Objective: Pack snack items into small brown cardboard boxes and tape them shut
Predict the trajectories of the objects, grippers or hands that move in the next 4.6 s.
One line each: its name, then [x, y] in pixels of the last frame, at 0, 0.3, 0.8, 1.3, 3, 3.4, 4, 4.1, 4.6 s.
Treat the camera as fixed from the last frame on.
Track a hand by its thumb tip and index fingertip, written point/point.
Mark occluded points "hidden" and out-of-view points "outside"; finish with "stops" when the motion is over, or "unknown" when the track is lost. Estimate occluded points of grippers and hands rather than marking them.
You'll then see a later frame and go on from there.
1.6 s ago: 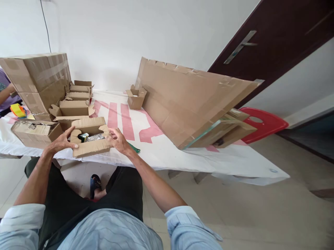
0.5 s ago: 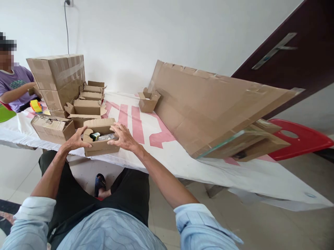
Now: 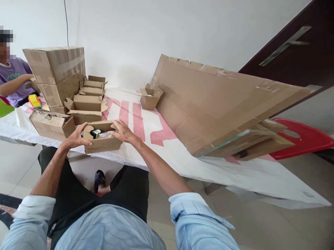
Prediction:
small brown cardboard box: [102, 138] [102, 138] [103, 138] [104, 137] [115, 146] [113, 141] [108, 139] stops
green and clear snack bag: [102, 135] [102, 135] [104, 135] [105, 135] [113, 138] [112, 141] [105, 136] stops
left hand: [92, 144]/[88, 122] [93, 145]/[88, 123] [94, 143]/[87, 122] [93, 143]/[87, 123] [102, 149]/[91, 126] [103, 151]/[89, 126] [99, 142]/[90, 126] [98, 141]/[90, 126] [91, 133]/[82, 118]
right hand: [107, 133]/[108, 122] [107, 131]/[108, 122] [110, 127]/[110, 122] [121, 115]/[114, 123] unknown

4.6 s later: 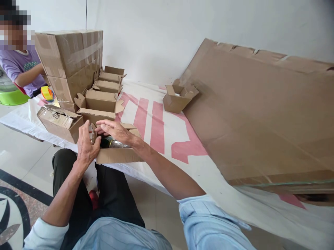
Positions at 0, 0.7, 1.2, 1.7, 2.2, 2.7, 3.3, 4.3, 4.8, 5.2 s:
green and clear snack bag: [115, 144] [115, 144] [115, 144] [115, 144] [116, 143] [114, 142] [119, 115] [119, 129] [128, 107] [116, 91]
left hand: [99, 138]/[91, 120] [96, 141]/[101, 135] [92, 138]/[97, 130] [95, 138]/[98, 130] [96, 139]/[100, 130] [97, 141]/[100, 128] [96, 128]/[92, 117] [110, 112]/[107, 119] [114, 112]/[117, 103] [114, 105]/[109, 105]
right hand: [98, 126]/[94, 126] [128, 142]/[127, 126] [149, 133]/[142, 124] [139, 139]/[135, 137] [131, 145]/[130, 144] [127, 135]/[125, 139] [140, 97]/[139, 101] [132, 136]/[124, 123] [127, 117]/[123, 113] [118, 101]/[117, 100]

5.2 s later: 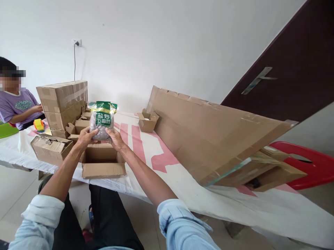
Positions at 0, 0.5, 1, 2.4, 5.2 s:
green and clear snack bag: [102, 121] [100, 126] [102, 110] hidden [119, 140]
small brown cardboard box: [80, 128] [80, 128] [80, 128] [80, 128] [92, 123]
left hand: [101, 130]/[98, 131] [100, 137]/[97, 134] [99, 128]/[97, 122] [96, 141]/[93, 142] [93, 139]/[92, 137]
right hand: [104, 127]/[104, 127] [103, 132]/[103, 132] [107, 123]/[105, 120] unknown

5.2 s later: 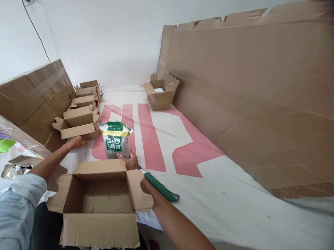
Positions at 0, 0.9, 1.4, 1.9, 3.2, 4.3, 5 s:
small brown cardboard box: [102, 200] [102, 200] [102, 200] [102, 200] [102, 200] [102, 200] [104, 182]
green and clear snack bag: [116, 140] [116, 140] [110, 145] [104, 149] hidden [82, 132] [79, 135]
small brown cardboard box: [78, 124] [82, 116] stops
left hand: [87, 142]/[86, 139] [90, 136]/[90, 130] [121, 139]/[131, 131] [97, 142]/[99, 141] unknown

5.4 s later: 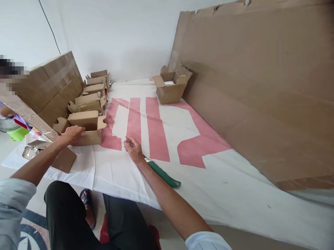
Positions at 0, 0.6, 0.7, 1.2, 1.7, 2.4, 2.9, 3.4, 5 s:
green-handled knife: [163, 174] [163, 174] [163, 174] [163, 174] [163, 174] [163, 174] [163, 174] [163, 174] [158, 167]
small taped cardboard box with torn seam: [50, 156] [50, 156] [50, 156] [50, 156] [50, 156] [44, 169] [47, 201] [55, 196] [58, 189]
left hand: [82, 139]/[84, 135] [84, 135]/[82, 130] [84, 134]/[82, 129] [83, 139]/[82, 128] [90, 157]/[92, 152] [44, 154]/[42, 153] [69, 170]/[73, 161] [71, 171]/[75, 163] [71, 160]/[79, 156]
right hand: [124, 143]/[124, 138] [124, 143]/[123, 138] [123, 143]/[123, 138] [123, 144]/[123, 139] [124, 146]/[124, 142] [123, 148]/[125, 147] [123, 151]/[122, 148] [111, 166]/[113, 156] [160, 174]/[161, 171]

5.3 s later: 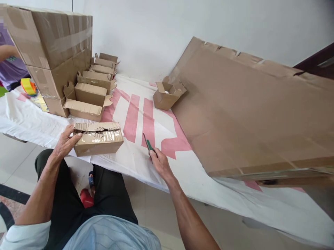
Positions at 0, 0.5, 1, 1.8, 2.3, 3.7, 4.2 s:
green-handled knife: [149, 144] [127, 137] [99, 128] [92, 126] [92, 128] [123, 123] [139, 147]
left hand: [82, 134]/[84, 131] [84, 139]/[85, 131] [84, 140]/[84, 132] [83, 139]/[84, 131] [75, 140]/[79, 135] [79, 142]/[83, 133] [85, 141]/[87, 131]
right hand: [149, 150]/[148, 153] [124, 140]/[123, 140] [104, 130]/[102, 131] [97, 125]/[101, 130] [97, 126]/[102, 131] [127, 123]/[128, 127] [141, 151]/[140, 149]

